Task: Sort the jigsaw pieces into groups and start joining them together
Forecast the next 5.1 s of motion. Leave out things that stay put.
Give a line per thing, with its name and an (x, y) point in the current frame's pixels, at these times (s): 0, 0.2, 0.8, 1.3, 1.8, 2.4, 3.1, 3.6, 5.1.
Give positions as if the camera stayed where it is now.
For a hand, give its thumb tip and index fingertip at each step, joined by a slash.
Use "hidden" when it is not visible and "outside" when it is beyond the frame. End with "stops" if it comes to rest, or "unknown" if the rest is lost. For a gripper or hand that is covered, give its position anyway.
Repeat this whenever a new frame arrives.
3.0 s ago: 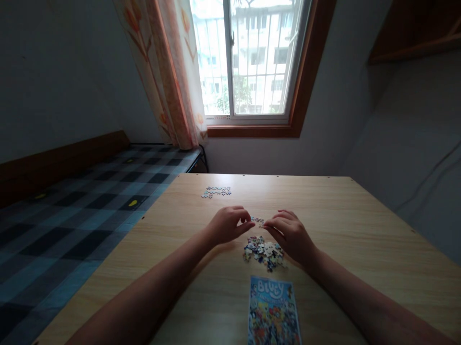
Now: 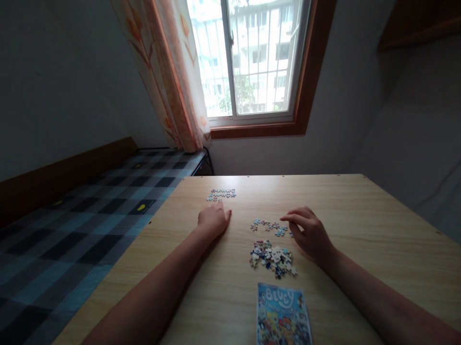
left hand: (229, 210)/(221, 204) (229, 209)/(222, 201) (224, 208)/(216, 203) (225, 208)/(220, 201) (232, 209)/(232, 202) (253, 236)/(247, 235) (252, 231)/(240, 231) (255, 237)/(247, 235) (244, 224)/(249, 222)
right hand: (291, 220)/(281, 221) (291, 221)/(280, 222) (291, 221)/(281, 223) (290, 221)/(281, 223) (291, 221)/(280, 222) (291, 223)/(280, 224) (287, 239)/(271, 240) (281, 239)/(271, 240) (281, 238)/(270, 239)

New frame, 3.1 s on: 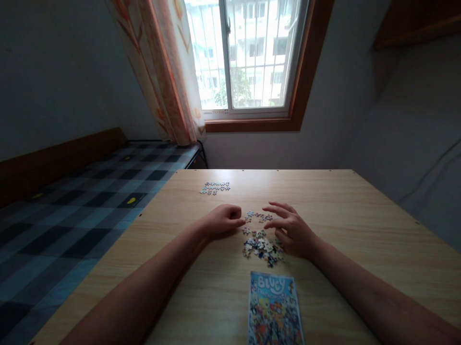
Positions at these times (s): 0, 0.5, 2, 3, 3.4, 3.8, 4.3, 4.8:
light blue jigsaw piece: hidden hidden (261, 232) (269, 227) stops
pinkish jigsaw piece: hidden hidden hidden hidden hidden (279, 241) (281, 240) (290, 234)
left hand: (245, 223)/(234, 223) (248, 229)/(240, 227) (238, 216)/(243, 214) (238, 219)/(239, 218) stops
right hand: (279, 231)/(264, 232) (274, 231)/(264, 232) (274, 230)/(263, 231) (269, 227)/(269, 228) (269, 224)/(264, 227) (282, 244)/(278, 244) (288, 243)/(282, 246) (293, 234)/(295, 238)

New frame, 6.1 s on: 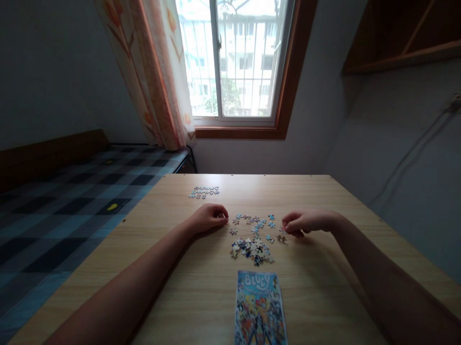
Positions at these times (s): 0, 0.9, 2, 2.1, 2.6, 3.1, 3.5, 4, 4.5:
whitish jigsaw piece: hidden hidden hidden hidden hidden hidden (255, 244) (259, 227) (249, 222)
left hand: (227, 222)/(227, 221) (226, 222)/(227, 222) (225, 220)/(226, 220) (225, 220)/(226, 221) (225, 220)/(227, 221) (225, 220)/(226, 221) (225, 221)/(227, 221) (226, 225)/(226, 224) (245, 225)/(245, 221)
right hand: (286, 232)/(290, 235) (274, 243)/(267, 239) (275, 242)/(264, 239) (266, 251)/(259, 242) (256, 251)/(255, 247) (275, 253)/(270, 251) (259, 251)/(256, 249) (259, 229)/(263, 231) (257, 223)/(255, 225)

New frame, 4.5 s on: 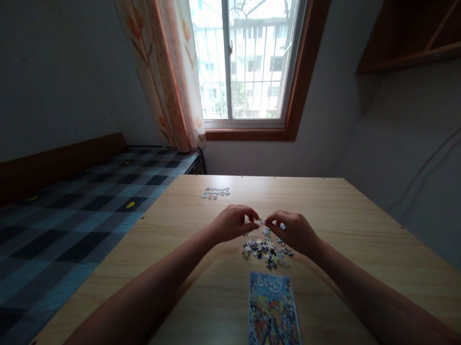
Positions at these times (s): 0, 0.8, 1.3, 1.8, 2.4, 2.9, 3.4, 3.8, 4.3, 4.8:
whitish jigsaw piece: (261, 222) (224, 206) (222, 200) stops
grayish jigsaw piece: hidden (235, 228) (235, 228) (235, 228) (235, 228) (234, 225) (227, 207) (226, 201) stops
left hand: (258, 226)/(258, 222) (222, 207)/(220, 212) (223, 208)/(222, 205) (221, 207)/(221, 202) (223, 206)/(222, 202) (235, 222)/(225, 227) (226, 208)/(224, 212) (227, 209)/(226, 210) (227, 207)/(226, 202) (227, 207)/(226, 202)
right hand: (269, 224)/(268, 226) (292, 207)/(289, 206) (290, 209)/(286, 209) stops

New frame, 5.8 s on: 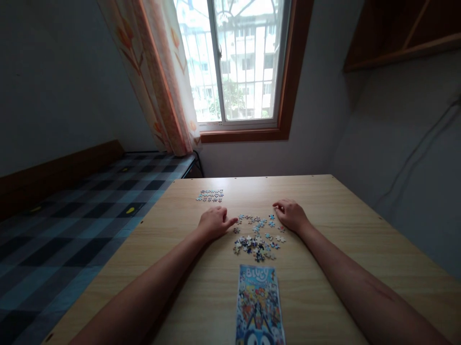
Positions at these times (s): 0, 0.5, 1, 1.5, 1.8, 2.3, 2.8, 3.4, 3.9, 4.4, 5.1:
pale blue jigsaw piece: hidden hidden (273, 237) (271, 235) (272, 232) (265, 220) (256, 227) (197, 207) stops
left hand: (237, 218)/(225, 221) (236, 225)/(224, 224) (232, 216)/(223, 224) (231, 217)/(223, 225) (231, 217)/(223, 225) (240, 226)/(241, 226) (247, 236)/(254, 232) (195, 209)/(197, 210) (198, 209)/(197, 201) (198, 209)/(197, 203) (205, 209)/(205, 203)
right hand: (277, 208)/(274, 208) (280, 210)/(273, 204) (282, 222)/(277, 224) (271, 236)/(272, 237) (275, 234)/(271, 237) (269, 221)/(266, 223) (258, 230)/(254, 222) (285, 213)/(280, 211) (284, 215)/(279, 212) stops

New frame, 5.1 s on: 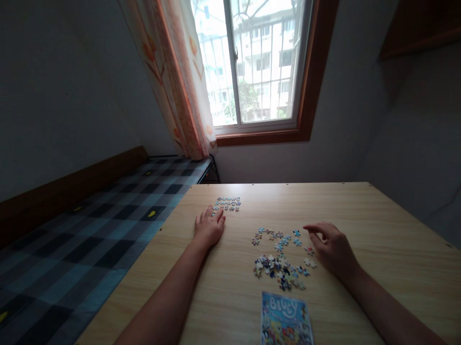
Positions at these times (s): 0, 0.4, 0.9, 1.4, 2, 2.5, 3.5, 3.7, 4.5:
left hand: (223, 217)/(222, 210) (221, 215)/(218, 208) (221, 215)/(218, 209) (222, 215)/(215, 209) (235, 221)/(231, 211) (236, 213)/(232, 206) (229, 213)/(227, 210) (232, 213)/(230, 209) (229, 209)/(227, 206)

